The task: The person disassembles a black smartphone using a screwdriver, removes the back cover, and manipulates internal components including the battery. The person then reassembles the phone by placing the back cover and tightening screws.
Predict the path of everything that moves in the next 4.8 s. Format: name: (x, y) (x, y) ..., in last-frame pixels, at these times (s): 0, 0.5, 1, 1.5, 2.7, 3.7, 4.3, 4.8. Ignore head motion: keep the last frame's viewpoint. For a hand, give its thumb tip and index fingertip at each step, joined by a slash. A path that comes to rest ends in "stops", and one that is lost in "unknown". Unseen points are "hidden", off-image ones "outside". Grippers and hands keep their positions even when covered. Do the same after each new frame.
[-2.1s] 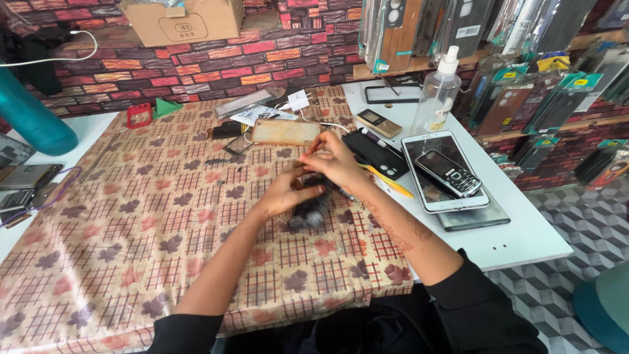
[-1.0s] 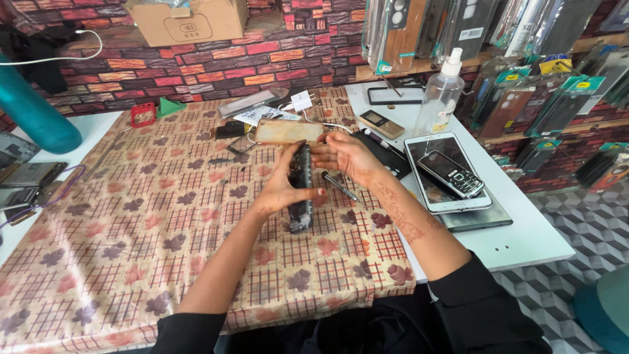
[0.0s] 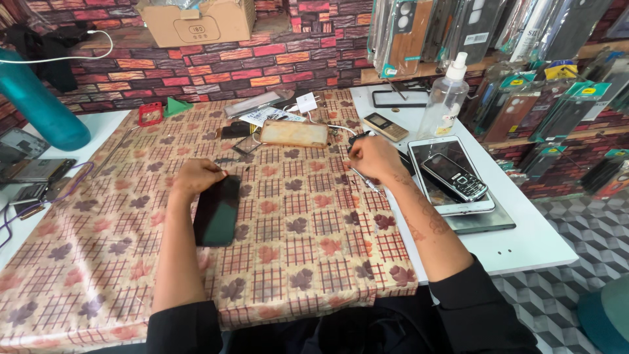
keypad phone with red battery: (455, 177) (445, 177) (375, 164) (330, 177) (322, 184) (316, 186) (316, 182) (312, 178)
silver precision screwdriver: (366, 180) (361, 179) (361, 179) hidden (370, 183) (335, 147) (327, 163) (333, 143)
left hand: (225, 173)/(218, 173) (241, 187)/(221, 177) (235, 182)/(223, 166) (328, 216)/(325, 155) (312, 186)/(316, 159) (308, 183)/(310, 166) (314, 181)/(309, 172) (315, 183)/(300, 150)
right hand: (350, 162)/(353, 156) (421, 174)/(437, 141) (366, 154)/(367, 137) (331, 158)/(329, 154) (338, 164)/(352, 157) (341, 143)/(356, 130) (335, 162)/(348, 150) (324, 159)/(351, 117)

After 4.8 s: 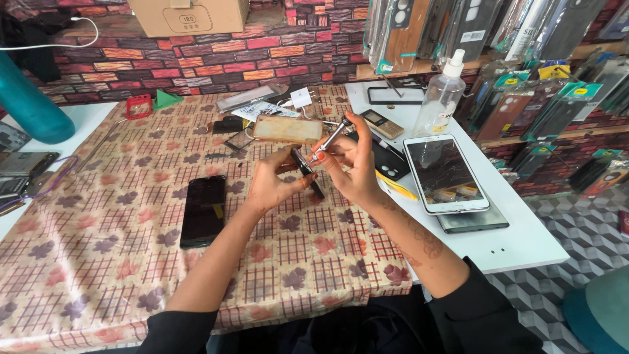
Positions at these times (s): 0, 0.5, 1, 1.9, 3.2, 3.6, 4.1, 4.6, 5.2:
keypad phone with red battery: (308, 174) (309, 173) (308, 175) (314, 171) (330, 195) (338, 205) (341, 204) (340, 202) (340, 196)
black phone back cover: hidden hidden hidden (305, 177) (291, 180) (264, 172) (253, 208) stops
silver precision screwdriver: (330, 140) (322, 151) (320, 154) (343, 136) (350, 144) (327, 182) (333, 177) (339, 170) (327, 158)
left hand: (311, 179)/(296, 146) (313, 179)/(299, 149) (313, 180)/(308, 151) (317, 187)/(309, 146) (293, 170)/(288, 147) (263, 173)/(255, 163) (241, 214)/(256, 191) (228, 193)/(217, 171) (220, 194)/(215, 171)
right hand: (321, 155)/(349, 112) (317, 162)/(333, 129) (319, 162)/(330, 133) (334, 147)/(366, 113) (342, 158)/(357, 123) (313, 196)/(312, 166) (317, 200)/(326, 180) (323, 200)/(326, 175) (321, 188)/(330, 162)

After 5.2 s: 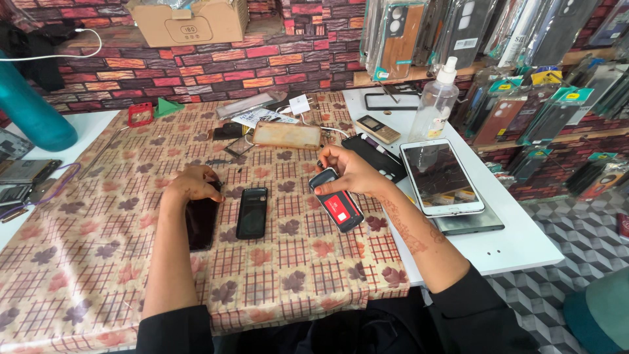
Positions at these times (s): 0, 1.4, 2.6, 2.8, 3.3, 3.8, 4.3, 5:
silver precision screwdriver: (323, 164) (320, 167) (337, 168) (341, 158) (321, 160) (294, 183) (297, 181) (342, 153)
left hand: (220, 202)/(214, 179) (262, 192)/(258, 171) (280, 202)/(275, 191) (282, 195)/(275, 187) (266, 194)/(258, 187) (267, 194)/(259, 189) (267, 195)/(262, 190) (307, 199)/(316, 182)
right hand: (319, 193)/(327, 168) (331, 204)/(326, 168) (330, 173)/(329, 166) (336, 160)/(334, 155) (324, 152)/(333, 144) (301, 178)/(307, 168) (300, 177)/(308, 166) (351, 134)/(360, 123)

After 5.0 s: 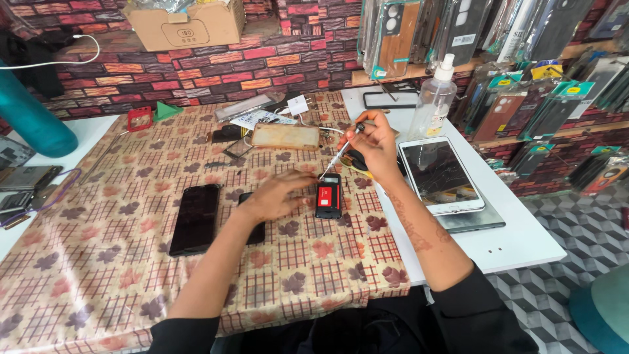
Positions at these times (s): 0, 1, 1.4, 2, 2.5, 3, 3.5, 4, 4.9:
keypad phone with red battery: (328, 196) (328, 196) (328, 196) (328, 196) (328, 196) (328, 196) (328, 196) (331, 198) (310, 186)
silver precision screwdriver: (340, 152) (310, 182) (310, 179) (312, 177) (313, 177) (312, 176) (321, 172) (330, 174) (323, 180)
left hand: (306, 200)/(315, 183) (272, 185)/(284, 172) (269, 189)/(285, 171) (273, 185)/(286, 171) (273, 184)/(285, 172) (273, 184)/(285, 172) (291, 193)/(307, 177) (308, 205)/(328, 193) (294, 194)/(307, 180)
right hand: (349, 133)/(357, 122) (312, 173)/(317, 160) (311, 173)/(318, 160) (313, 171)/(320, 158) (313, 169)/(320, 157) (314, 169)/(320, 156) (325, 158)/(330, 146) (331, 157)/(336, 144) (321, 172)/(325, 158)

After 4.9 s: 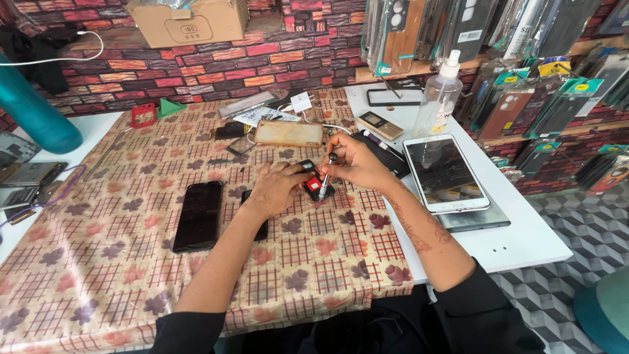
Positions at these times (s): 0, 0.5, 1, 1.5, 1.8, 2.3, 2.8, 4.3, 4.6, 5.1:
keypad phone with red battery: (314, 182) (315, 182) (315, 182) (315, 182) (316, 182) (317, 184) (314, 192) (316, 198) stops
silver precision screwdriver: (326, 177) (326, 176) (328, 171) (328, 171) (327, 171) (318, 171) (302, 179) (303, 171) (305, 175) (305, 177)
right hand: (324, 169)/(328, 154) (325, 167)/(329, 154) (329, 159)/(334, 146) (330, 158)/(336, 146) (329, 159)/(334, 146) (317, 175)/(322, 159) (305, 184)/(302, 171) (303, 190)/(306, 164) (306, 184)/(306, 161) (304, 191)/(307, 165)

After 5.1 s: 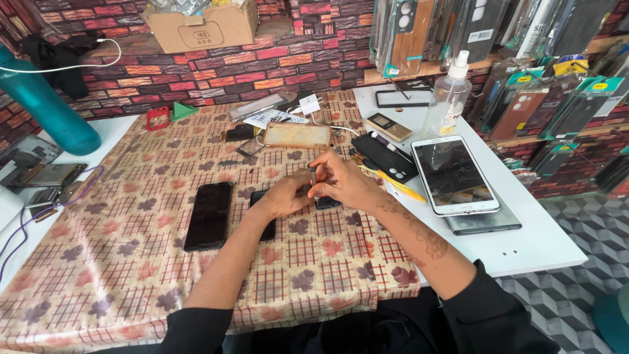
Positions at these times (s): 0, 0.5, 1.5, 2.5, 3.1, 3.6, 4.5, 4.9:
silver precision screwdriver: (313, 178) (314, 180) (313, 176) (321, 167) (311, 184) (310, 183) (350, 162) (352, 165)
left hand: (311, 199)/(317, 181) (312, 200)/(314, 184) (311, 199)/(316, 183) (290, 187)/(306, 172) (286, 194)/(284, 179) (285, 194)/(284, 179) (315, 199)/(319, 175) (325, 209)/(327, 181)
right hand: (312, 192)/(316, 166) (311, 185)/(315, 163) (306, 193)/(312, 164) (311, 182)/(326, 151) (306, 188)/(312, 182) (309, 186)/(315, 179) (347, 160)/(349, 147) (346, 165)/(351, 153)

